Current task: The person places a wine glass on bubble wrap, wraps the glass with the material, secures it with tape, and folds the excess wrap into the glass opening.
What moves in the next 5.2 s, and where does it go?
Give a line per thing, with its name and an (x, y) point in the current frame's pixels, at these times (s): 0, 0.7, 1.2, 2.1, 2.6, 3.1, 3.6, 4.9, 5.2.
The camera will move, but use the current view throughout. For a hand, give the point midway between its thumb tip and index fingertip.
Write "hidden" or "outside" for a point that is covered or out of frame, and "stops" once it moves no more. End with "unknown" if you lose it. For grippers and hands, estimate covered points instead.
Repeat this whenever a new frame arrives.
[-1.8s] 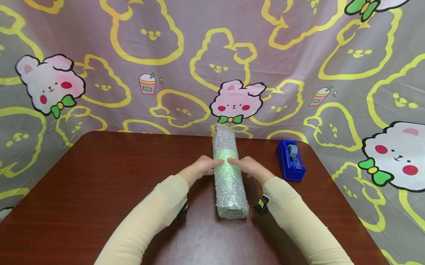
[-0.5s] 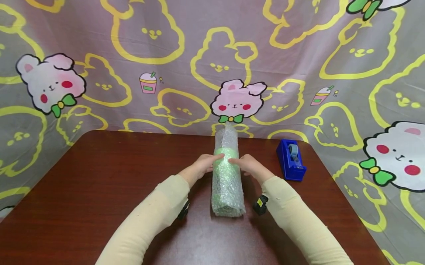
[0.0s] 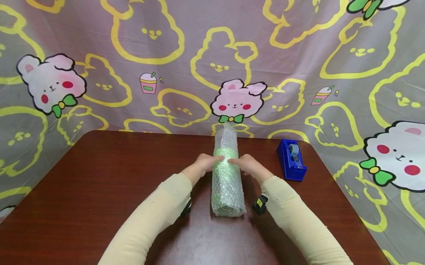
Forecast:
blue tape dispenser: (292, 160) (292, 160) (292, 160) (292, 160) (292, 160) (292, 160) (290, 158) (284, 158) (278, 159)
right hand: (234, 163) (234, 164) (250, 162) (302, 163) stops

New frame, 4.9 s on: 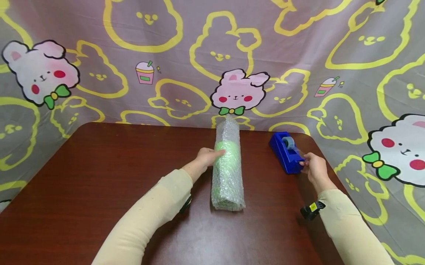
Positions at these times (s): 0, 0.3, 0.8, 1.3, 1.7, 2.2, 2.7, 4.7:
blue tape dispenser: (287, 153) (281, 154) (279, 154) (277, 152) (274, 152) (273, 151) (272, 151) hidden
right hand: (307, 157) (305, 157) (303, 158) (298, 157) (296, 157) (298, 159) (301, 161) unknown

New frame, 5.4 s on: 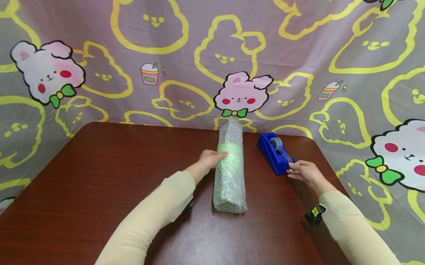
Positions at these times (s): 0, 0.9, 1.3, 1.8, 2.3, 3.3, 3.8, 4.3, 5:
piece of clear tape: (294, 163) (294, 163) (294, 163) (294, 164) (299, 166) (243, 145) (225, 144) (225, 149) (222, 149)
right hand: (289, 167) (291, 167) (291, 167) (293, 168) (301, 170) (244, 142) (225, 144) (225, 148) (221, 149)

